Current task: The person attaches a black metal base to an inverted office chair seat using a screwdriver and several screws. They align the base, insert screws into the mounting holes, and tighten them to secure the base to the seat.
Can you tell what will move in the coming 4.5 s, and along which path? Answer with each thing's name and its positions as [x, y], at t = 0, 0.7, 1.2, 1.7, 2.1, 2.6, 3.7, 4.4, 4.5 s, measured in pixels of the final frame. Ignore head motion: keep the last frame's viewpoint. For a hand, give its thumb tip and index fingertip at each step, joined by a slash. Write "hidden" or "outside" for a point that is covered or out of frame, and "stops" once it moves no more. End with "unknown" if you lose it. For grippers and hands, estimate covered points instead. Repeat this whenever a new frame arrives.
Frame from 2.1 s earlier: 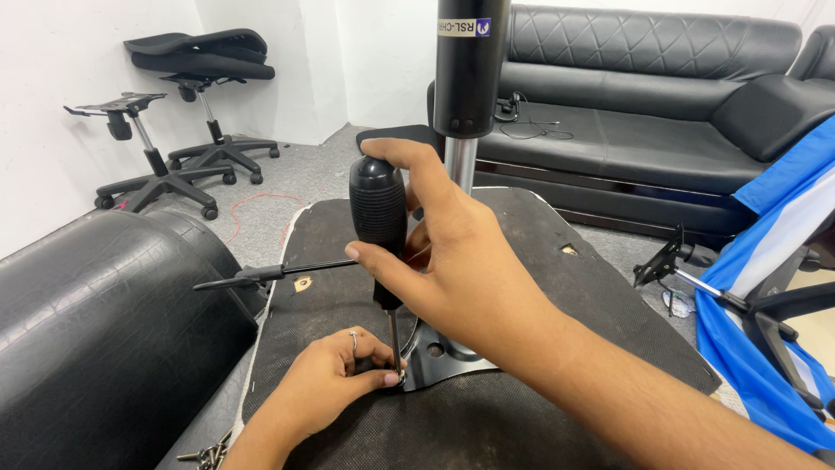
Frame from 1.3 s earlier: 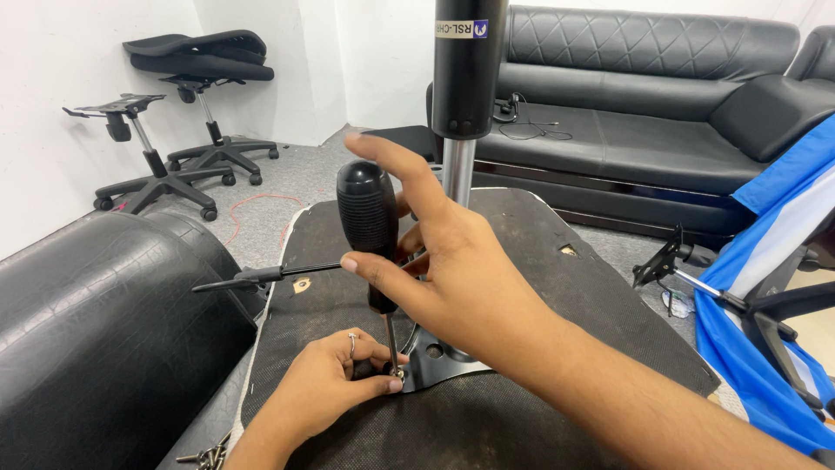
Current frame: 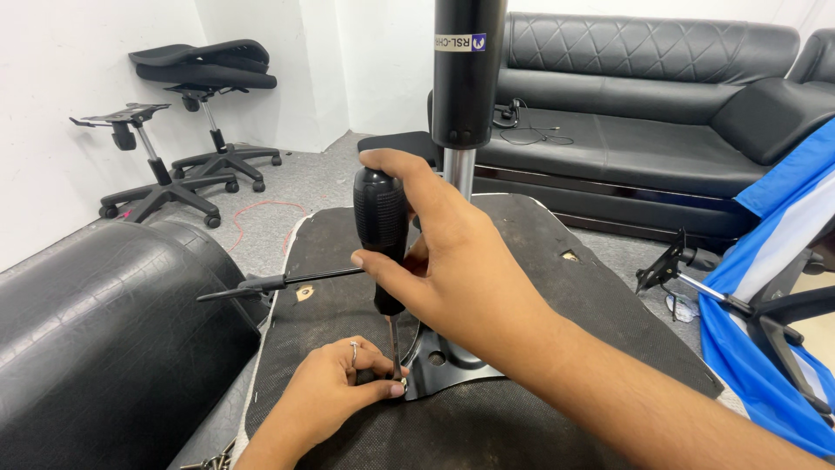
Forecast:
right hand: [359, 266]/[370, 159] [357, 270]/[378, 165] [355, 271]/[373, 159] [368, 267]/[367, 158] [364, 280]/[351, 162] [366, 276]/[366, 158] [361, 274]/[369, 169] stops

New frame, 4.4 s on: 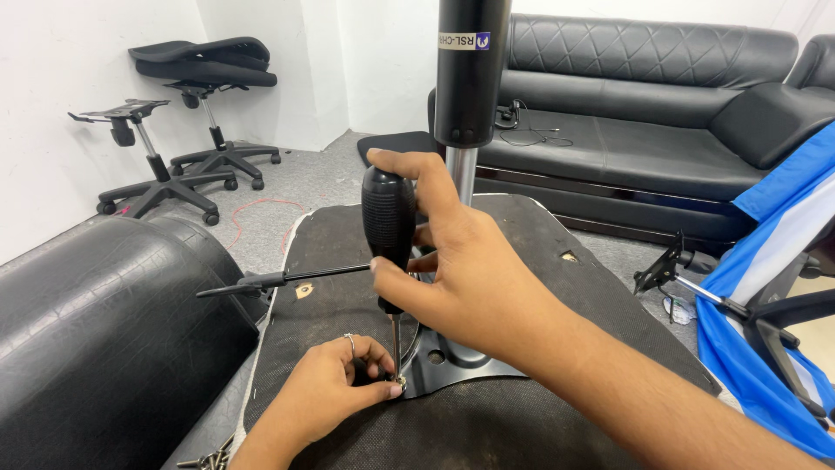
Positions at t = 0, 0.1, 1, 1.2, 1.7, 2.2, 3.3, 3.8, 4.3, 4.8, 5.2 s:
black-handled screwdriver: [390, 257] [387, 258] [380, 261] [377, 260] [375, 260] [383, 259] [382, 260] [384, 260] [375, 267] stops
right hand: [372, 268]/[374, 156] [372, 268]/[374, 161] [358, 278]/[359, 168] [358, 278]/[355, 166] [361, 281]/[359, 160] [367, 283]/[371, 154] [364, 283]/[375, 161] [359, 290]/[374, 156] [369, 301]/[355, 172] [369, 296]/[352, 175] [361, 307]/[349, 166]

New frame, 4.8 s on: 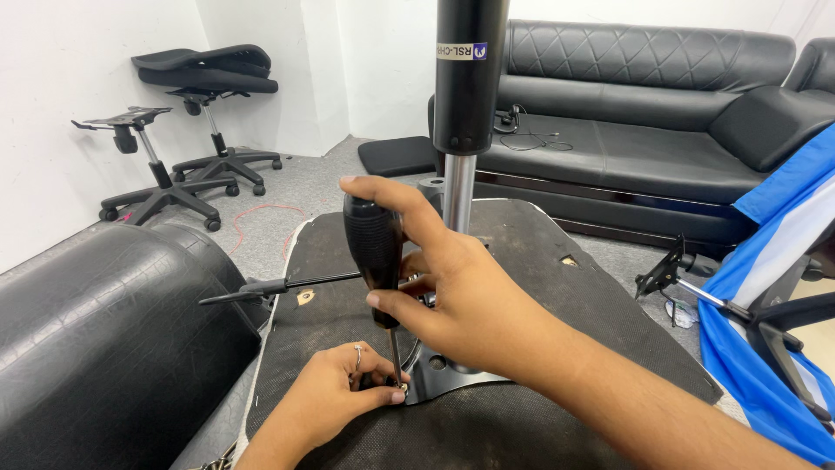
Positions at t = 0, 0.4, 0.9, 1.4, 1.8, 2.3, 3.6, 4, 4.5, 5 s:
left hand: [399, 397]/[399, 381] [400, 400]/[394, 379] [396, 399]/[394, 383] [399, 399]/[400, 384] [399, 400]/[402, 372] [400, 403]/[386, 383] [398, 400]/[391, 385] [398, 396]/[391, 382] [414, 366]/[409, 351] [403, 364]/[407, 357]
right hand: [372, 303]/[354, 184] [363, 314]/[352, 175] [367, 304]/[379, 176] [359, 284]/[375, 173] [355, 290]/[365, 176] [368, 291]/[366, 171] [364, 298]/[360, 183] [357, 289]/[349, 192] [340, 278]/[352, 197] [351, 265]/[367, 183]

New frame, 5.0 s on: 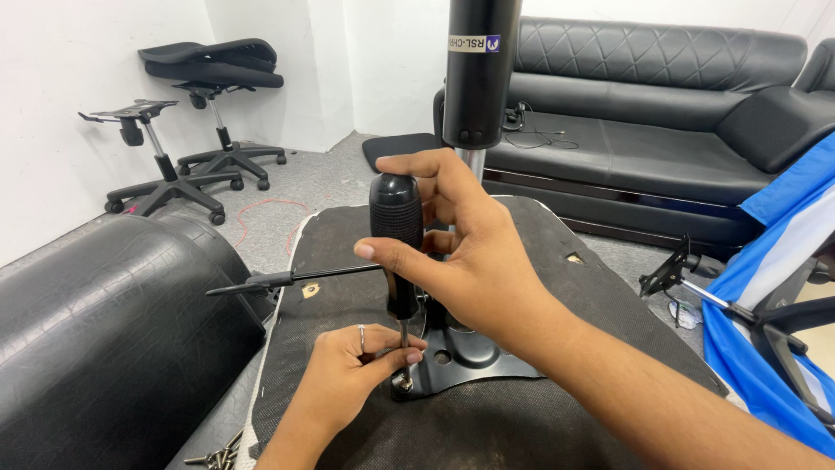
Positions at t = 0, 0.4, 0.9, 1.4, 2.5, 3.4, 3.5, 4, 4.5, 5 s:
black-handled screwdriver: [399, 265] [387, 266] [382, 267] [386, 266] [385, 270] [391, 270] [390, 269] [400, 263] stops
left hand: [409, 355]/[413, 349] [409, 355]/[407, 341] [405, 358]/[410, 346] [404, 356]/[415, 346] [403, 361]/[415, 351] [408, 364]/[417, 355] [408, 363]/[417, 354] [401, 371]/[416, 353] [392, 390]/[398, 375] [401, 383]/[393, 372]
right hand: [362, 254]/[379, 172] [365, 264]/[367, 175] [372, 272]/[374, 182] [371, 278]/[360, 177] [368, 286]/[353, 182] [366, 291]/[363, 179] [377, 290]/[363, 177] [375, 286]/[380, 164] [393, 279]/[393, 163] [389, 278]/[389, 163]

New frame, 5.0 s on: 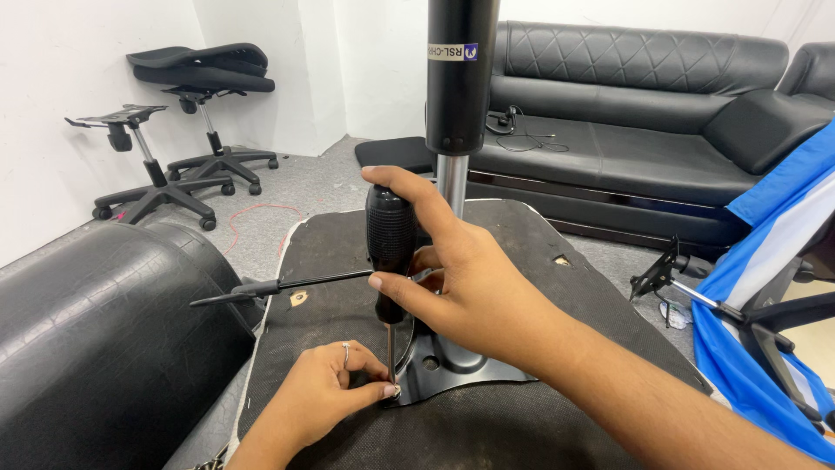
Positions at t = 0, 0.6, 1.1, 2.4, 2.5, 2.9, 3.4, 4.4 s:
right hand: [374, 287]/[372, 173] [378, 283]/[369, 164] [371, 288]/[374, 166] [379, 283]/[376, 171] [375, 286]/[374, 172] [377, 279]/[386, 168] [361, 289]/[370, 165] [363, 293]/[355, 177]

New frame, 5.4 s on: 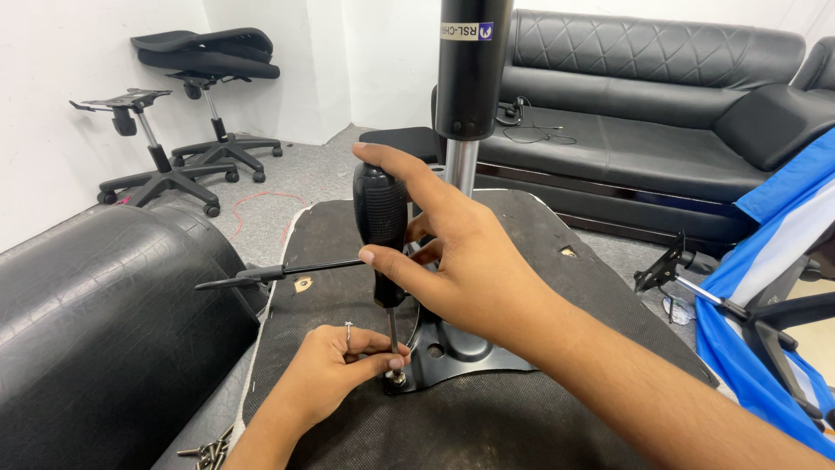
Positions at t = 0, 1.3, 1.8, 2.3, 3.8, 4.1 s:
left hand: [397, 364]/[403, 355] [391, 351]/[401, 342] [389, 349]/[403, 341] [389, 346]/[405, 339] [391, 353]/[409, 346] [394, 354]/[409, 346]
right hand: [369, 263]/[363, 149] [370, 244]/[367, 153] [394, 229]/[382, 147] [390, 229]/[391, 145] [395, 248]/[384, 145] [387, 253]/[378, 145]

